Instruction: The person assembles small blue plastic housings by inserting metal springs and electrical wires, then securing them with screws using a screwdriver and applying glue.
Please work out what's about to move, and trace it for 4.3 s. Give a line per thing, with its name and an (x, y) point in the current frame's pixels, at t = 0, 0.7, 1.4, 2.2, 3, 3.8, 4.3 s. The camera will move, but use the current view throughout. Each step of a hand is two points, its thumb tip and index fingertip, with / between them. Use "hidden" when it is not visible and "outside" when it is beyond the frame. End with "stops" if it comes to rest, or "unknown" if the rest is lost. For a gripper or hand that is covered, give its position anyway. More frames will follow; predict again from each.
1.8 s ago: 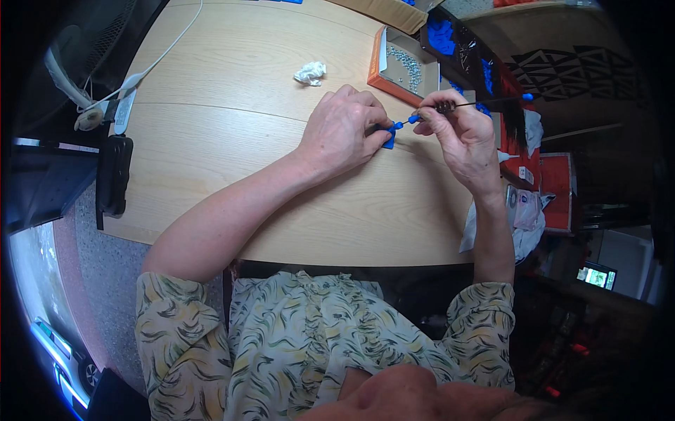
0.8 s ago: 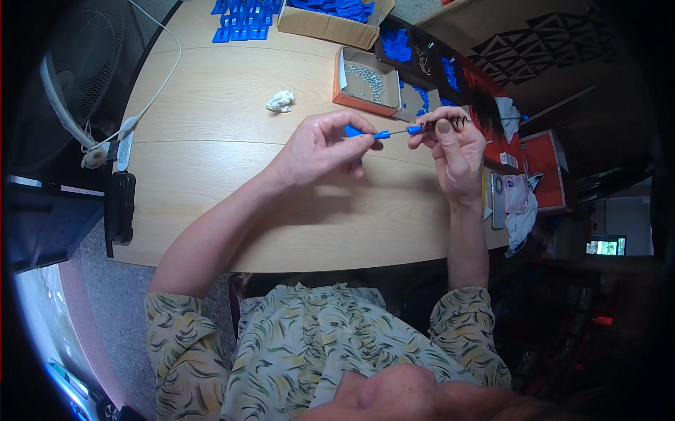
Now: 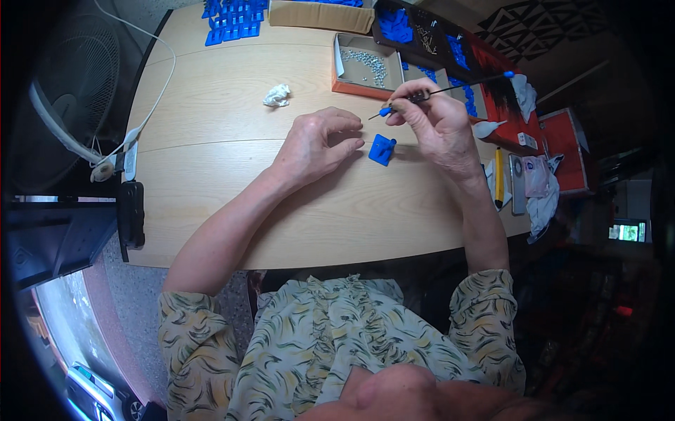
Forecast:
blue plastic housing with square base: (383, 149) (367, 141) stops
metal spring rod with blue end caps: (428, 95) (435, 116) (427, 102) (415, 95) (423, 91) (424, 96) (426, 97)
left hand: (357, 145)/(360, 128) (363, 139)/(362, 131) (367, 138)/(364, 131) stops
right hand: (397, 105)/(394, 102) (406, 117)/(403, 114) (398, 109)/(398, 109) (392, 108)/(391, 110) (395, 100)/(393, 99) (396, 108)/(394, 106) (397, 109)/(395, 105)

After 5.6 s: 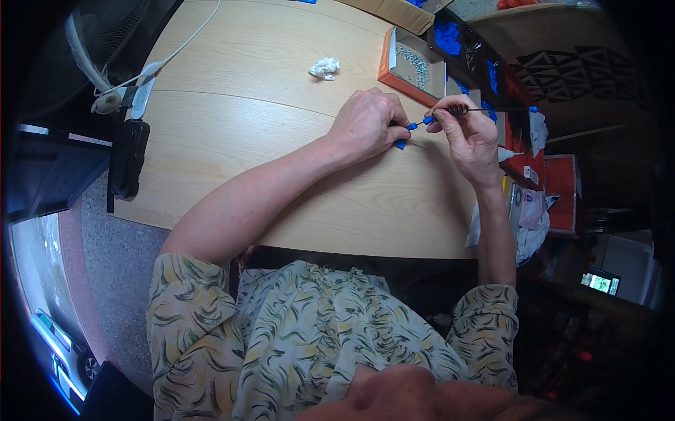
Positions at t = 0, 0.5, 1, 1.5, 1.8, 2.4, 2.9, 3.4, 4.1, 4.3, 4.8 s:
metal spring rod with blue end caps: (466, 109) (466, 111) (470, 103) (470, 110) (465, 106) (491, 105) (481, 111) (470, 111) (464, 113) (459, 111) (455, 113)
right hand: (437, 111)/(435, 110) (438, 114)/(432, 111) (439, 107)/(440, 109) (441, 114)/(434, 109) (436, 113)/(435, 109) (456, 107)/(458, 104) (449, 111)/(450, 110) (436, 116)/(440, 112) (430, 118)/(435, 114) stops

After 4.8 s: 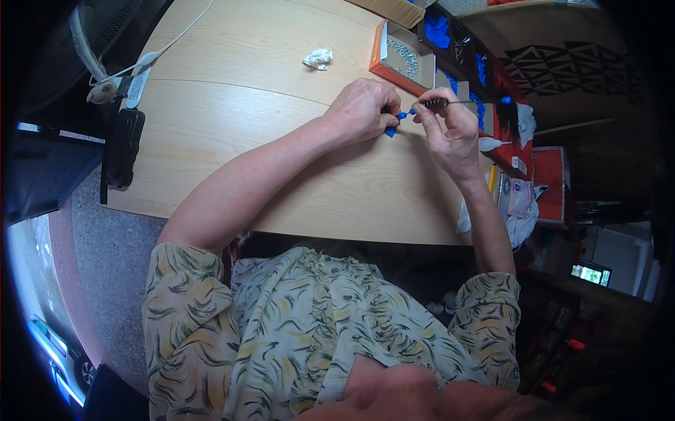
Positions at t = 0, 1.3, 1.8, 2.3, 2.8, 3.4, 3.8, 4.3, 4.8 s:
blue plastic housing with square base: (393, 126) (393, 127) (394, 129) (392, 128) (396, 121) (417, 112) (419, 109) (407, 113) (389, 129)
metal spring rod with blue end caps: (445, 103) (459, 107) (451, 114) (447, 106) (456, 94) (493, 117) (501, 123) (504, 122) (447, 96)
left hand: (394, 121)/(391, 114) (395, 123)/(393, 115) (396, 125)/(394, 117) (394, 122)/(391, 114) (392, 127)/(396, 114) (408, 133)/(420, 100) (421, 111)/(421, 114) (409, 120)/(414, 108) (392, 127)/(392, 120)
right hand: (415, 109)/(422, 103) (427, 111)/(431, 103) (419, 114)/(423, 108) (418, 111)/(420, 106) (423, 101)/(427, 98) (476, 110)/(473, 109) (481, 114)/(477, 110) (476, 115)/(474, 108) (418, 111)/(420, 103)

